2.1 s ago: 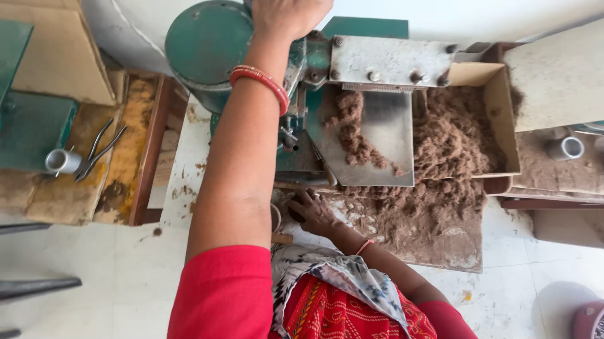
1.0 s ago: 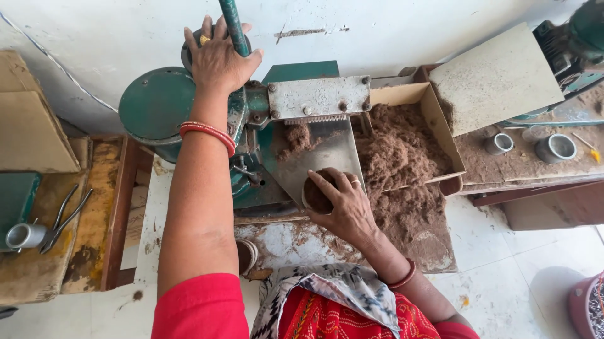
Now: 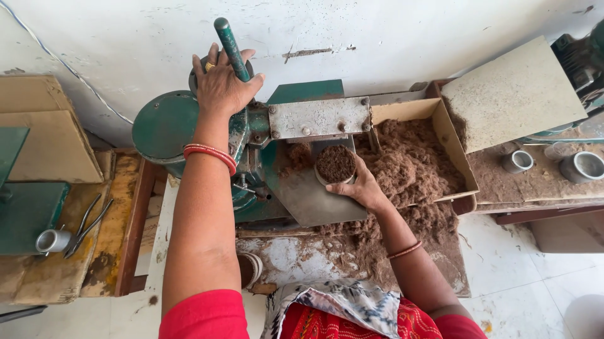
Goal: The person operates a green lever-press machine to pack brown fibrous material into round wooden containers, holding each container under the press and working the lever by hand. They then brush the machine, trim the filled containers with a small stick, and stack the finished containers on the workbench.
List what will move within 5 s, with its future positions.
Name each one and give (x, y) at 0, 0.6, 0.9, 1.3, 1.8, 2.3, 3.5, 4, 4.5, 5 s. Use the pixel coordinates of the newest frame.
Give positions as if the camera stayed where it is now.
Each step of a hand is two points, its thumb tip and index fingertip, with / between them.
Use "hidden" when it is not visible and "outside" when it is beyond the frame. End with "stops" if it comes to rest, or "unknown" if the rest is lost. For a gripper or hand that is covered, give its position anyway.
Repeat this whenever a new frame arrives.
round container filled with brown fibre: (335, 167) (330, 155) (330, 151) (328, 149) (331, 168) (329, 156) (329, 167) (328, 158) (326, 149) (330, 166)
right hand: (329, 190)/(346, 150) (324, 174)/(347, 136) (324, 166)/(343, 133) (324, 158)/(335, 134) (335, 186)/(342, 148) (329, 171)/(343, 138) (340, 183)/(341, 149) (328, 173)/(337, 141) (325, 156)/(325, 137) (343, 182)/(344, 151)

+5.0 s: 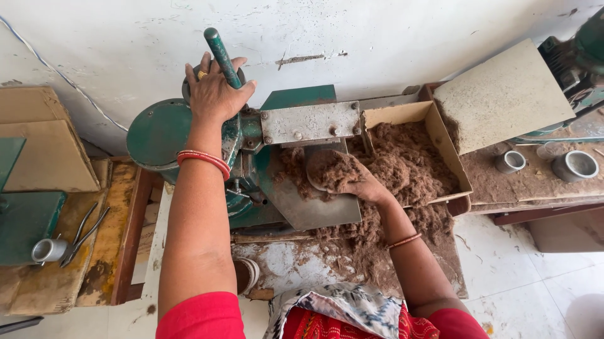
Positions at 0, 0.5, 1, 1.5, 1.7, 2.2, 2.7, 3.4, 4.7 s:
round container filled with brown fibre: (325, 169) (324, 161) (320, 153) (325, 166) (325, 167) (321, 158) (322, 152) (323, 161) (325, 165)
right hand: (338, 184)/(338, 154) (324, 175)/(337, 150) (320, 161)/(325, 142) (330, 185)/(337, 152) (330, 188)/(344, 155) (322, 170)/(331, 144) (318, 161)/(324, 138) (322, 177)/(335, 149) (325, 184)/(338, 150)

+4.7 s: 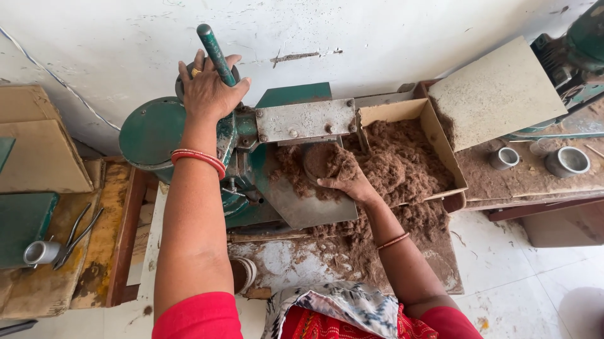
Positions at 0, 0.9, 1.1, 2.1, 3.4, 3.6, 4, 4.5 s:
round container filled with brown fibre: (322, 163) (320, 152) (322, 164) (317, 149) (316, 151) (317, 148) (325, 168) (327, 167)
right hand: (322, 183)/(335, 148) (315, 160)/(322, 136) (324, 181)/(329, 147) (315, 154)/(316, 140) (315, 160)/(318, 138) (314, 153)/(316, 137) (342, 183)/(343, 151) (322, 188)/(333, 149)

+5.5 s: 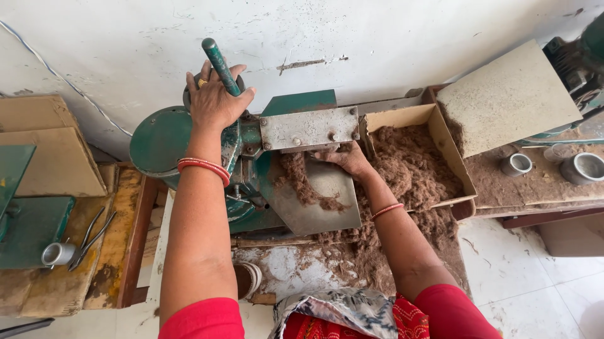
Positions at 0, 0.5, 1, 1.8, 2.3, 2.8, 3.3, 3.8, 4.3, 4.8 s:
round container filled with brown fibre: (324, 153) (328, 171) (322, 160) (327, 173) (324, 161) (323, 154) (326, 170) (323, 159) (324, 154) (327, 169)
right hand: (322, 157)/(329, 142) (328, 193)/(337, 152) (322, 171)/(333, 144) (332, 196)/(338, 155) (322, 175)/(334, 145) (322, 160)/(335, 142) (327, 193)/(337, 152) (323, 172)/(331, 144) (325, 160)/(333, 140) (326, 191)/(335, 151)

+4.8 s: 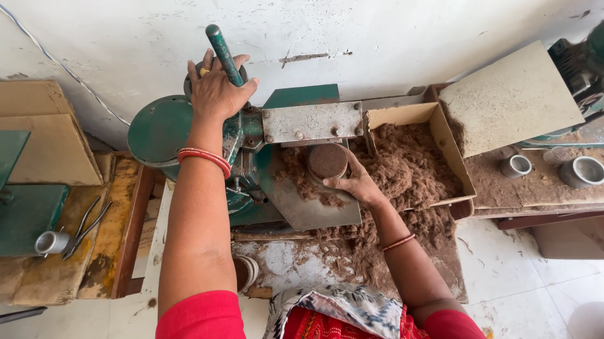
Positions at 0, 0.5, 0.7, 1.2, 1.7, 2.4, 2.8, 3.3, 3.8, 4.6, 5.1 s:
round container filled with brown fibre: (327, 164) (324, 152) (322, 147) (328, 168) (325, 157) (325, 153) (328, 165) (325, 153) (325, 154) (324, 153) (326, 147)
right hand: (326, 186)/(336, 145) (324, 163)/(332, 139) (321, 152)/(330, 137) (333, 187)/(339, 149) (323, 174)/(333, 141) (327, 163)/(343, 139) (326, 189)/(336, 146) (323, 165)/(331, 137) (325, 166)/(335, 139) (322, 166)/(331, 137) (328, 151)/(341, 135)

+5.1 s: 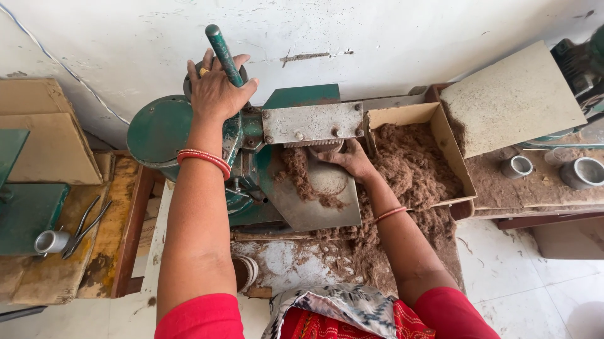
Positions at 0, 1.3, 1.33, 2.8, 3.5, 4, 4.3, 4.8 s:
round container filled with brown fibre: (326, 149) (324, 148) (326, 150) (329, 166) (324, 155) (326, 153) (328, 169) (326, 155)
right hand: (327, 153)/(341, 137) (324, 154)/(333, 135) (325, 157)/(335, 135) (331, 185)/(338, 147) (323, 166)/(335, 137) (326, 163)/(334, 137) (335, 194)/(340, 151) (323, 167)/(331, 138)

